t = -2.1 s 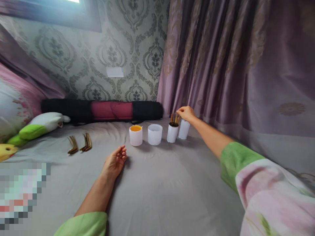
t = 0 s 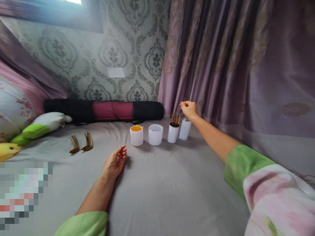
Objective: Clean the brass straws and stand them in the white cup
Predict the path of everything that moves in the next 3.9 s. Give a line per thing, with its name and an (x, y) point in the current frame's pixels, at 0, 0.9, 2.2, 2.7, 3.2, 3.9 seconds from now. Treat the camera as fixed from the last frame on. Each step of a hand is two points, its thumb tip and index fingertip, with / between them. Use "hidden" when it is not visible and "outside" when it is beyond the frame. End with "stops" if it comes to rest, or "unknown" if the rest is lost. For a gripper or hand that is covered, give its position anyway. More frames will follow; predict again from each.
left hand: (123, 148)/(124, 147) (123, 148)/(125, 145) (123, 144)/(124, 144) (117, 140)/(116, 141) (98, 139)/(99, 140) (92, 145)/(89, 141)
right hand: (182, 103)/(180, 105) (158, 126)/(155, 132) (138, 141)/(136, 149) stops

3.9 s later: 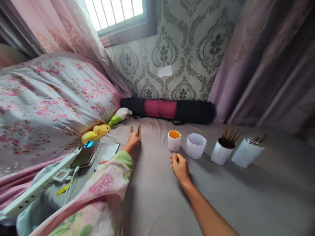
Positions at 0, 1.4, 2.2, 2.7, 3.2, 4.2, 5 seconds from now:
brass straw with spoon tip: hidden hidden hidden hidden (137, 131) (140, 132) (152, 139)
left hand: (139, 139)/(138, 135) (139, 138)/(139, 138) (138, 137)/(139, 137) (138, 136)/(138, 135) (139, 132)/(140, 132) (146, 136)/(145, 136) (158, 146)/(158, 145)

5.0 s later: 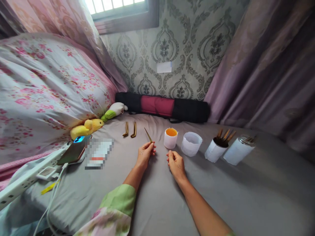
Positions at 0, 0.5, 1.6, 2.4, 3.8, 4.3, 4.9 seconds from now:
brass straw with spoon tip: (149, 136) (152, 138) (169, 138) (168, 154) (174, 144) (176, 146) (176, 147)
left hand: (155, 143)/(155, 142) (158, 149)/(159, 147) (162, 157)/(167, 153) (164, 159)/(168, 159) (166, 160)/(168, 158) (168, 164)/(170, 160) (168, 165)/(170, 161)
right hand: (170, 151)/(167, 156) (171, 151)/(167, 155) (172, 149)/(167, 150) (170, 149)/(169, 149) (170, 149)/(169, 150) (173, 149)/(173, 150) (185, 132)/(183, 136)

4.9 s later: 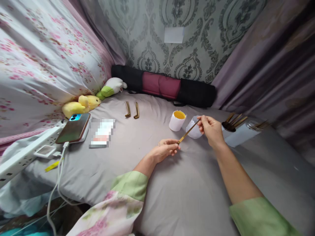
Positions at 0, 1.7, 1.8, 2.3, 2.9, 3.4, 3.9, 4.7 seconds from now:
brass straw with spoon tip: (190, 130) (227, 106) (231, 105) (223, 111) (214, 114) (205, 118) (203, 117) (203, 115)
left hand: (180, 146)/(180, 143) (174, 140)/(175, 138) (173, 140)/(175, 138) stops
right hand: (202, 115)/(197, 119) (254, 90)/(244, 92) (256, 90)/(245, 92) (245, 95)/(237, 97) (230, 98)/(224, 100) (210, 110)/(206, 112) (208, 110)/(203, 112) (208, 111)/(203, 112)

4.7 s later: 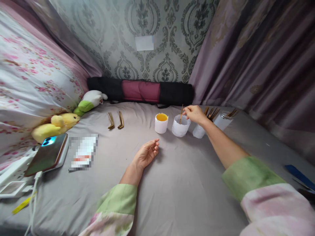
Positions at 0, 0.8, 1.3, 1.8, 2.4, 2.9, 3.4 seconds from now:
left hand: (156, 142)/(158, 140) (156, 142)/(158, 140) (156, 141)/(158, 140) (154, 140)/(155, 139) (130, 125)/(129, 125) (120, 123)/(120, 123) (122, 126)/(121, 125)
right hand: (185, 109)/(182, 111) (173, 119)/(170, 123) (161, 136)/(159, 141) (162, 138)/(159, 142) stops

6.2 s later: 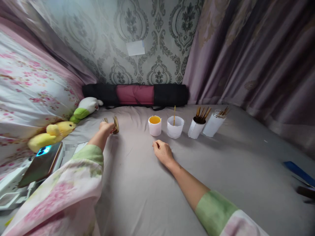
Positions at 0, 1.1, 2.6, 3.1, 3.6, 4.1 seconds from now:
brass straw with spoon tip: hidden hidden (140, 134) (142, 134) (148, 130) (156, 132)
right hand: (155, 143)/(153, 146) (155, 143)/(152, 146) (154, 143)/(152, 146) (155, 142)/(152, 145) (156, 139)/(152, 142) (158, 135)/(155, 140)

